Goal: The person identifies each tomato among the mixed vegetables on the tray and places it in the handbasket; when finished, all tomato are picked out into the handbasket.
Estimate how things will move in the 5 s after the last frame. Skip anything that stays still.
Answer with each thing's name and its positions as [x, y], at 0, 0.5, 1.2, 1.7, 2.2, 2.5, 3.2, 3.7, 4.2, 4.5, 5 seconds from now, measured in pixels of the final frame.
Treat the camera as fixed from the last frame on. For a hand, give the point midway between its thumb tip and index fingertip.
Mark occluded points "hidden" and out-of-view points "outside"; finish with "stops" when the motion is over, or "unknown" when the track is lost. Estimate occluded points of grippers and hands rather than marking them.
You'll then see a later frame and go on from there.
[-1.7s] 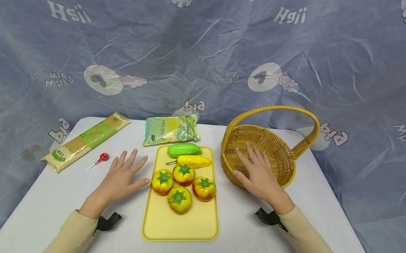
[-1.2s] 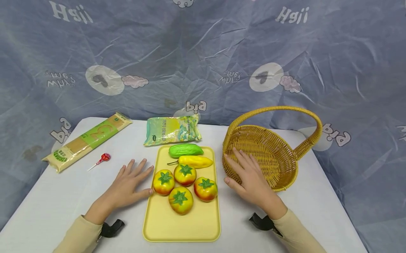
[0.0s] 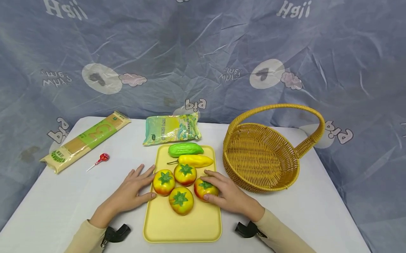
yellow-red tomato: [206, 188] [205, 190] [204, 190] [203, 190] [203, 190] [203, 190] [204, 189] [208, 181] [223, 166] [231, 159] [239, 155]
right hand: [206, 188] [205, 192] [203, 196] [203, 196] [203, 195] [203, 196] [204, 194] [209, 187] [224, 171] [233, 164] [241, 157]

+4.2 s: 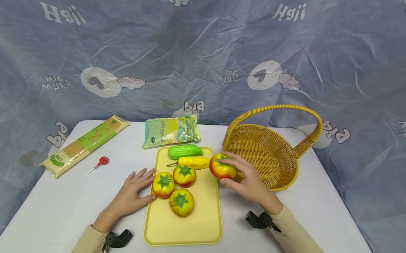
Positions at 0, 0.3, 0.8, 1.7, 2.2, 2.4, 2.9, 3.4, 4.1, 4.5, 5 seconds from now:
yellow-red tomato: [223, 167] [231, 160] [238, 155] [241, 159] [240, 162] [240, 162] [239, 160] stops
right hand: [224, 172] [233, 165] [240, 158] [241, 157] [240, 160] [240, 161] [242, 159] [241, 161] [242, 158] stops

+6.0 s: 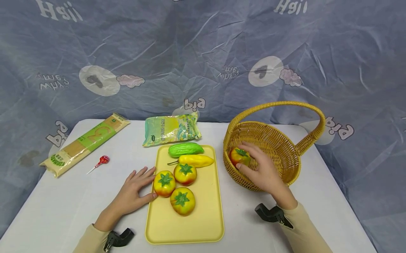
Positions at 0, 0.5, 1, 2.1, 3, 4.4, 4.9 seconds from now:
yellow-red tomato: [185, 174] [185, 174] [185, 174] [185, 174] [188, 176] [197, 180] [199, 180]
right hand: [242, 156] [226, 170] [209, 179] [189, 176] [191, 179] [200, 186] [201, 187]

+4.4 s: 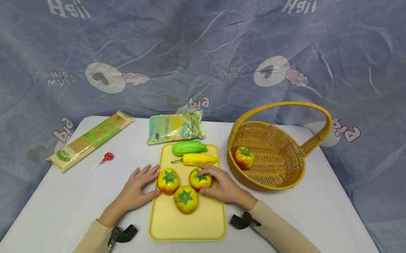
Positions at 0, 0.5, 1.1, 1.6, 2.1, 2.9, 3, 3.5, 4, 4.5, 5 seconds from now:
yellow-red tomato: [200, 179] [202, 179] [202, 179] [203, 180] [203, 180] [203, 180] [203, 180] [203, 181] [209, 173] [226, 163] [247, 155]
right hand: [204, 185] [204, 186] [204, 187] [207, 186] [207, 186] [207, 187] [206, 187] [207, 187] [214, 180] [230, 170] [251, 161]

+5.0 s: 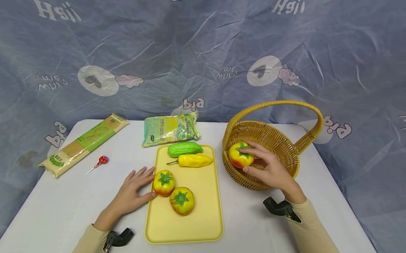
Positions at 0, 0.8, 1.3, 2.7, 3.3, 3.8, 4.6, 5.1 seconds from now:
yellow-red tomato: [241, 155] [255, 148] [259, 148] [258, 153] [257, 152] [258, 152] [256, 151] [255, 151]
right hand: [246, 160] [259, 151] [262, 148] [262, 153] stops

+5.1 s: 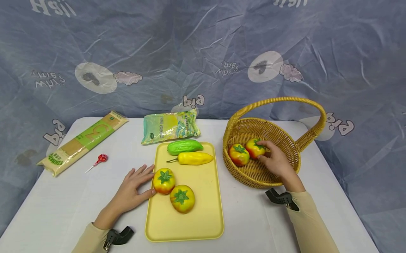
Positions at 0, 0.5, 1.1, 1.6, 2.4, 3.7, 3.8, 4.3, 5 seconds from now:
right hand: [263, 150] [264, 148] [264, 147] [267, 146] [249, 154] [189, 203] stops

